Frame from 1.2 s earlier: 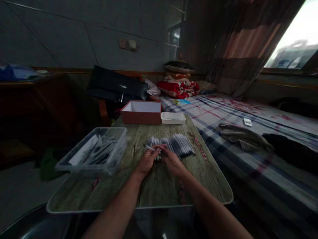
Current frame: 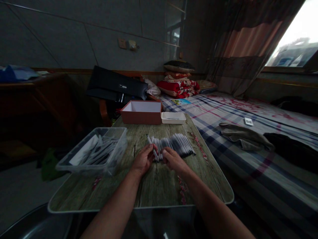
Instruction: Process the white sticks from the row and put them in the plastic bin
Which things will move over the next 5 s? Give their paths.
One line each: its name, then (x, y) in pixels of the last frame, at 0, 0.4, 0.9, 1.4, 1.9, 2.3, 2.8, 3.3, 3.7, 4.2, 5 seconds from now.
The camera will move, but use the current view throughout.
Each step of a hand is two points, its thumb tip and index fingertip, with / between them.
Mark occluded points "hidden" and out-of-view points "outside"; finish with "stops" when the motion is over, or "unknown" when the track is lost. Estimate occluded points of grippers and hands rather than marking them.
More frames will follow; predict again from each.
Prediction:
white pen-like stick: (153, 149) (153, 161) (156, 151) (155, 148) (154, 148) (153, 147) (153, 148) (151, 147) (149, 146) (137, 145) (158, 159)
left hand: (154, 145)/(155, 147) (159, 156)/(160, 154) (156, 154)/(161, 150) (156, 145)/(158, 147) (155, 145)/(157, 148) (155, 145)/(157, 147) (155, 145)/(157, 148) (152, 144)/(155, 147) (150, 143)/(153, 147) (140, 144)/(141, 143) (160, 150)/(163, 151)
right hand: (162, 150)/(161, 155) (169, 146)/(171, 155) (168, 146)/(171, 155) (164, 152)/(167, 150) (164, 151)/(165, 152) (163, 150)/(164, 155) (165, 148)/(163, 157) (162, 152)/(164, 157) (164, 156)/(162, 156) (167, 179)/(172, 179) (167, 151)/(162, 150)

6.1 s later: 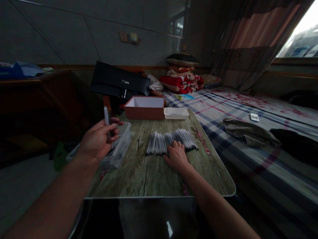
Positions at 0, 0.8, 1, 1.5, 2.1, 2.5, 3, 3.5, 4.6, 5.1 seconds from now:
white pen-like stick: hidden hidden hidden (165, 141) (161, 143) (158, 138) (164, 143) (164, 141) (157, 139) (157, 139)
right hand: (164, 156)/(168, 152) (177, 142)/(177, 142) (179, 140)/(180, 139) (167, 144)/(166, 142) (161, 145)/(163, 151) (163, 146)/(163, 150) (171, 139)/(169, 148) (166, 145)/(165, 152) (165, 144)/(167, 150) (164, 146)/(167, 151)

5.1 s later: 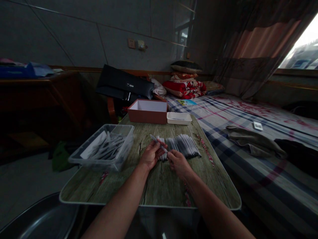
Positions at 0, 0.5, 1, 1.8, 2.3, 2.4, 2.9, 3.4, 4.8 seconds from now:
white pen-like stick: (160, 144) (161, 146) (161, 146) (160, 145) (157, 143) (156, 143) (164, 148) (166, 156) (106, 125)
left hand: (161, 143)/(159, 142) (161, 144)/(160, 143) (161, 144)/(160, 142) (161, 144)/(160, 142) (158, 142)/(158, 140) (156, 142)/(157, 139) (160, 144)/(164, 144) (166, 148)/(168, 148) (114, 132)/(115, 127)
right hand: (166, 152)/(169, 157) (168, 153)/(171, 156) (169, 152)/(171, 154) (168, 154)/(171, 156) (166, 157)/(168, 160) (165, 164)/(169, 167) (164, 159)/(166, 161) (177, 149)/(176, 146) (176, 147)/(173, 149)

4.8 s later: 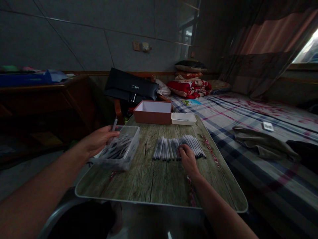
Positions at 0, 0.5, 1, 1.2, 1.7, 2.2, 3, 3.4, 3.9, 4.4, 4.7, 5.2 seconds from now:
white pen-like stick: hidden hidden (155, 151) (155, 150) (158, 145) (159, 159) (159, 149) (159, 149) (162, 154) (159, 148) stops
left hand: (122, 133)/(123, 128) (158, 151)/(160, 147) (154, 156)/(155, 148) (154, 157)/(155, 151) (166, 152)/(164, 150) (163, 152)/(166, 153) (163, 150)/(166, 151) (162, 150)/(166, 152) (163, 159)/(169, 155) (163, 149)/(163, 149) (161, 148)/(159, 147) (159, 146)/(157, 146)
right hand: (180, 148)/(177, 150) (181, 148)/(178, 149) (178, 149)/(176, 152) (177, 150)/(175, 152) (168, 153)/(164, 161) (170, 156)/(164, 151) (163, 155)/(156, 153) (163, 157)/(161, 162) (165, 159)/(164, 165) (167, 153)/(163, 165) (168, 153)/(165, 165) (168, 153)/(167, 157)

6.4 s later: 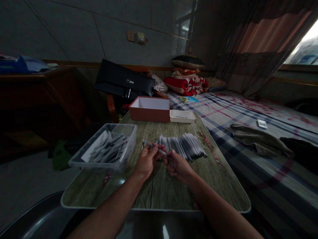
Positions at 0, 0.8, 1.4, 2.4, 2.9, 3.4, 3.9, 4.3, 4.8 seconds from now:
white pen-like stick: (156, 148) (155, 148) (147, 147) (163, 168) (111, 127) hidden hidden hidden hidden
white pen-like stick: hidden hidden hidden (152, 150) (152, 150) (152, 150) (155, 156) (163, 148) (160, 147)
left hand: (158, 146)/(156, 146) (157, 145)/(155, 145) (149, 146)/(152, 142) (163, 156)/(164, 156) (116, 134)/(115, 132) (159, 163)/(158, 158) (156, 161)/(160, 156) (165, 151)/(167, 151) (164, 148)/(165, 151)
right hand: (171, 150)/(167, 157) (170, 156)/(167, 156) (175, 183)/(175, 183) (173, 154)/(169, 153) (173, 153)/(170, 153) (173, 152)/(170, 153) (168, 156)/(167, 145) (164, 158)/(159, 156) (166, 155)/(164, 159)

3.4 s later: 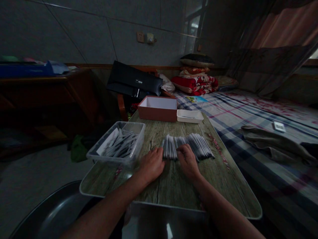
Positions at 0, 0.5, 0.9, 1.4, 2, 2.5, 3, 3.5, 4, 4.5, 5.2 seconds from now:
white pen-like stick: (161, 146) (163, 154) (171, 147) (168, 146) (165, 162) (166, 148) (165, 148) (165, 148) (165, 148) (165, 148) (160, 146)
left hand: (166, 162)/(165, 157) (163, 160)/(167, 155) (172, 150)/(174, 151) (171, 147)/(172, 150) (172, 154)/(171, 151) (170, 149)/(171, 149) (169, 147)/(169, 148) (167, 147)/(167, 147) (167, 147)/(166, 147) (167, 147)/(167, 148) (163, 145)/(162, 146)
right hand: (180, 152)/(177, 152) (175, 156)/(174, 145) (171, 157)/(165, 154) (173, 154)/(170, 158) (178, 150)/(175, 147) (179, 147)/(177, 157) (178, 149)/(178, 158) (179, 149)/(177, 156) (175, 153)/(177, 155) (178, 150)/(177, 155) (178, 155)/(180, 154)

